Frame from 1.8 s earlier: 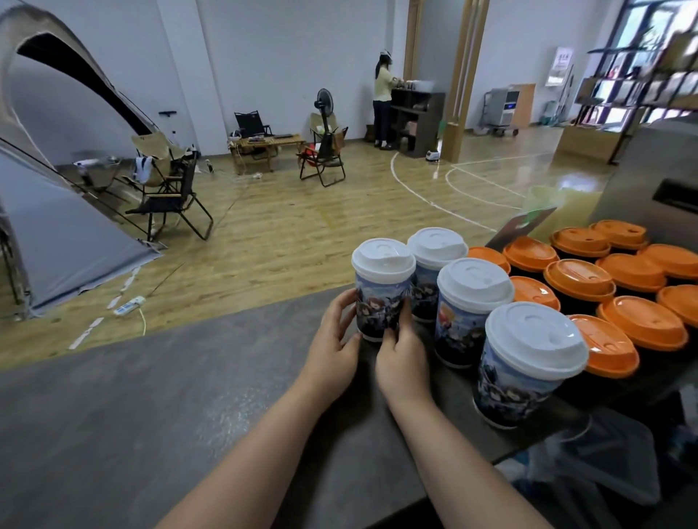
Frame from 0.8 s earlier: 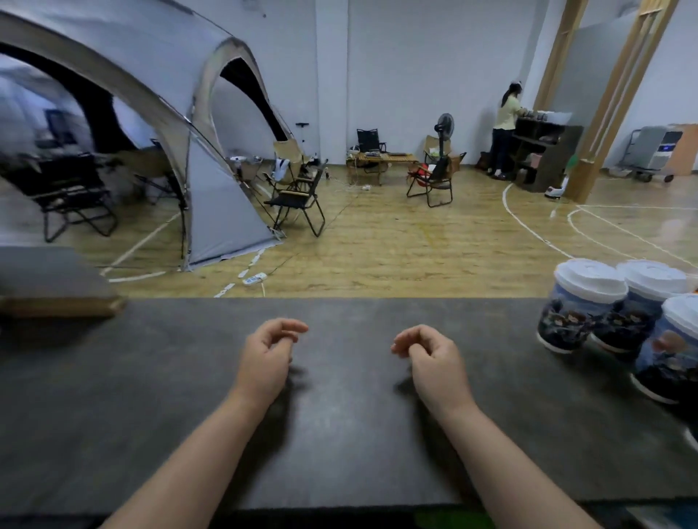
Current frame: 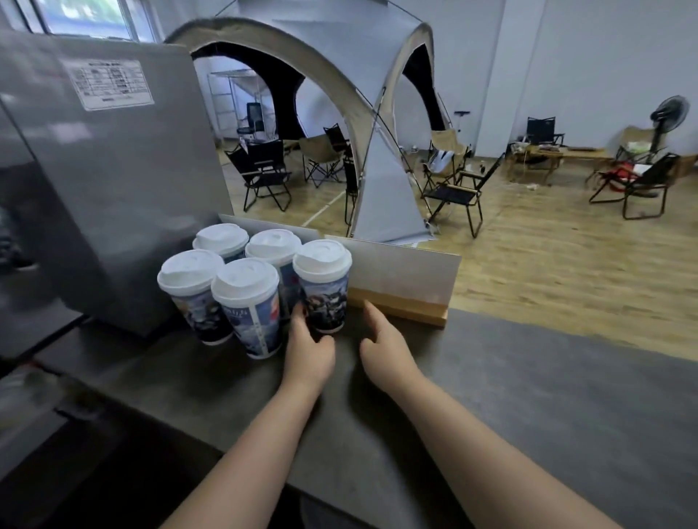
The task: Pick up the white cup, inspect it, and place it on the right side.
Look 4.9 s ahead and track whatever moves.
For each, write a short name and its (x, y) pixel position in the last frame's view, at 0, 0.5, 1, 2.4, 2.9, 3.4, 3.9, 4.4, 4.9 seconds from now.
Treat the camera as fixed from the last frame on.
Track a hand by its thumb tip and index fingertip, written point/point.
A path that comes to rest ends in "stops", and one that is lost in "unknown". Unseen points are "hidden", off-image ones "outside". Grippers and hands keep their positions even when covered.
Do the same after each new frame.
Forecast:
white-lidded cup with blue print: (324, 286) (385, 316) (419, 371) (425, 373) (425, 371) (431, 347) (430, 365) (429, 361) (433, 358)
left hand: (325, 340)/(303, 300) (351, 360)/(366, 345) (397, 366)/(388, 329) (394, 360)/(386, 328) (393, 364)/(379, 319) (406, 369)/(405, 335) (394, 360)/(399, 324) (414, 391)/(404, 330) (405, 378)/(404, 332)
right hand: (367, 346)/(365, 302) (381, 361)/(406, 311) (441, 418)/(465, 359) (451, 401)/(473, 349) (448, 411)/(468, 358) (461, 389)/(463, 349) (470, 384)/(464, 348) (441, 406)/(460, 346) (453, 399)/(462, 355)

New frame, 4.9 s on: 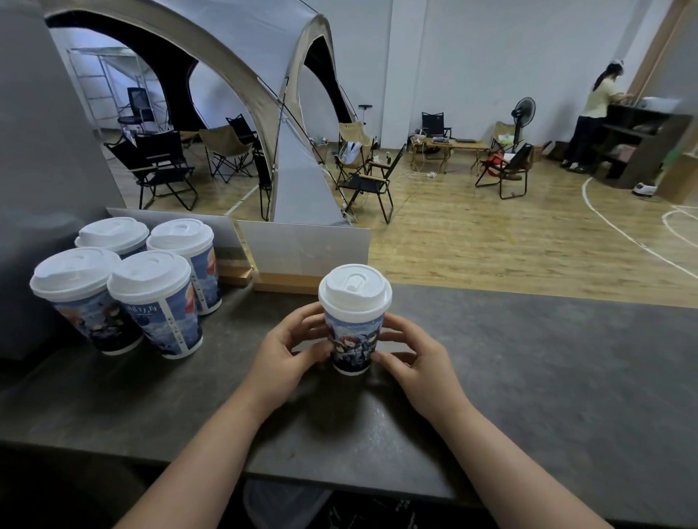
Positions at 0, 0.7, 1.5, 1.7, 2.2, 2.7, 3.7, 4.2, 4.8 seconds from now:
white-lidded cup with blue print: (354, 320) (614, 349) outside outside outside outside hidden hidden hidden
white-lidded cup with blue print: (159, 304) (159, 304) (159, 304) (159, 304) (159, 304) (159, 304) (159, 304) (213, 309) (310, 339)
left hand: (332, 343)/(327, 302) (556, 375)/(549, 342) outside outside outside outside (180, 375)/(141, 331) (175, 366)/(170, 317) (269, 327)/(268, 302)
right hand: (376, 354)/(379, 315) (592, 394)/(601, 340) outside outside outside outside (268, 349)/(263, 325) (202, 352)/(222, 303) (311, 379)/(326, 324)

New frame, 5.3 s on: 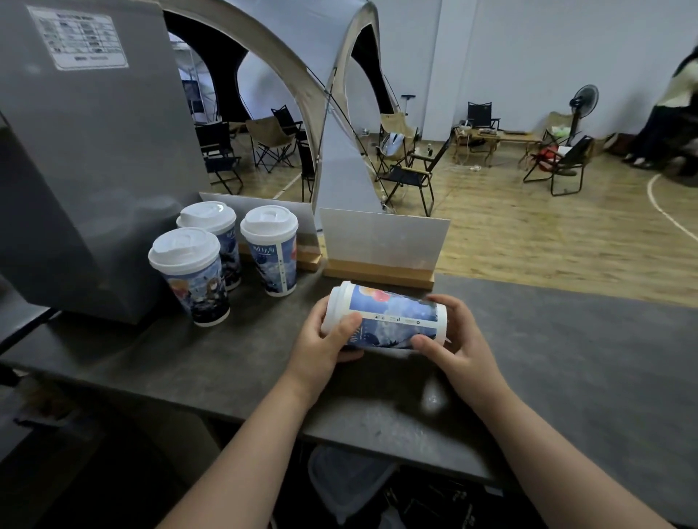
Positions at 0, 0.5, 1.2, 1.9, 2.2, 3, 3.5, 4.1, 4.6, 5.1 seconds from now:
white-lidded cup with blue print: (386, 320) (386, 321) (404, 307) (393, 310) (383, 310) (390, 313) (397, 308) (640, 356) outside outside
left hand: (361, 313)/(351, 292) (364, 319)/(345, 286) (366, 318)/(346, 283) (363, 324)/(367, 292) (373, 329)/(354, 280) (372, 334)/(361, 296) (379, 340)/(368, 297) (607, 386)/(589, 337) outside outside
right hand: (412, 339)/(425, 301) (406, 341)/(421, 304) (413, 338)/(421, 305) (414, 336)/(414, 301) (416, 332)/(413, 295) (401, 346)/(408, 305) (404, 339)/(418, 296) (630, 394)/(654, 354) outside outside

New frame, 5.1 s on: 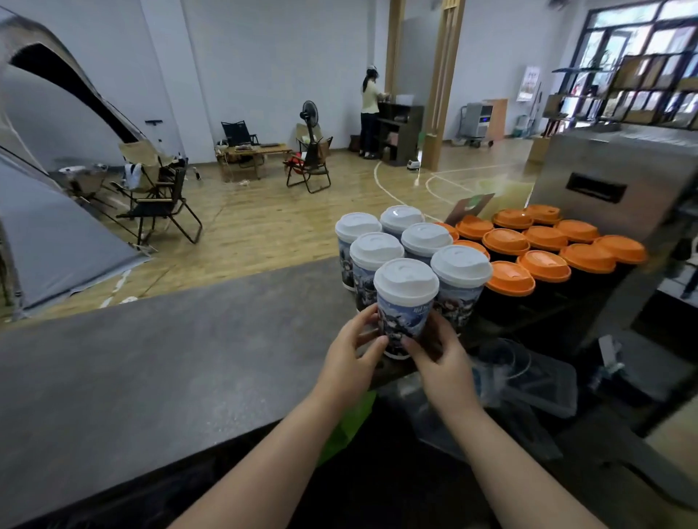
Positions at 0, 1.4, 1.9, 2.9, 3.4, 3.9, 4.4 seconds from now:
left hand: (383, 339)/(377, 304) outside outside outside outside outside outside
right hand: (404, 341)/(420, 310) outside outside outside outside outside outside

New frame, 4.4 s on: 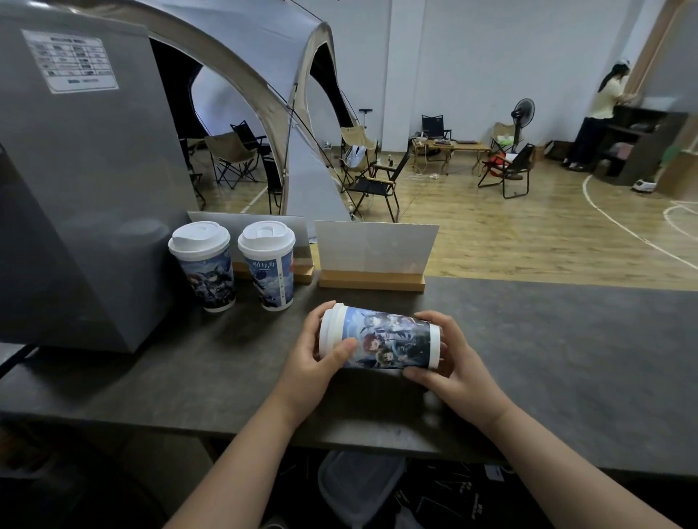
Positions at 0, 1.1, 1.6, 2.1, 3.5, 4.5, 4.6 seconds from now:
white-lidded cup with blue print: (380, 338) (388, 319) (384, 325) (383, 327) (586, 316) outside outside
left hand: (355, 341)/(338, 303) (365, 352)/(355, 304) (357, 352)/(354, 312) (359, 345)/(354, 306) (529, 352)/(512, 301) outside outside
right hand: (405, 371)/(417, 320) (403, 345)/(406, 314) (406, 337)/(406, 310) (411, 339)/(406, 309) (557, 349)/(563, 315) outside outside

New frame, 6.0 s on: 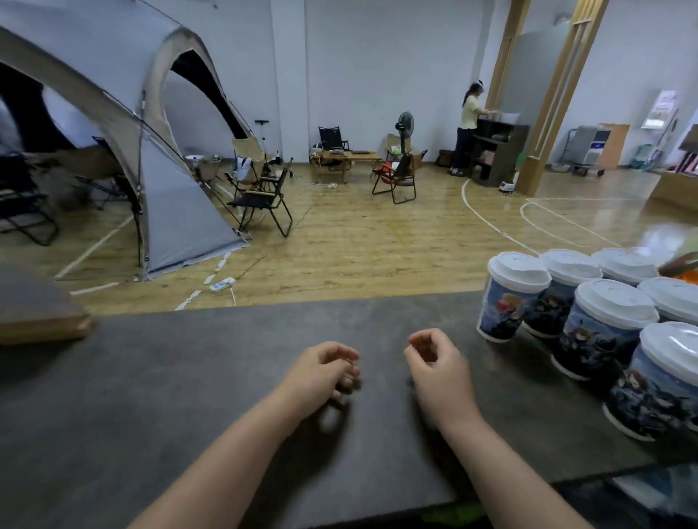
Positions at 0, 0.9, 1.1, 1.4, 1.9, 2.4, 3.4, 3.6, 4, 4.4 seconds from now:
left hand: (341, 368)/(358, 360) outside outside outside outside outside outside outside outside outside
right hand: (409, 350)/(408, 348) outside outside outside outside outside outside outside outside outside

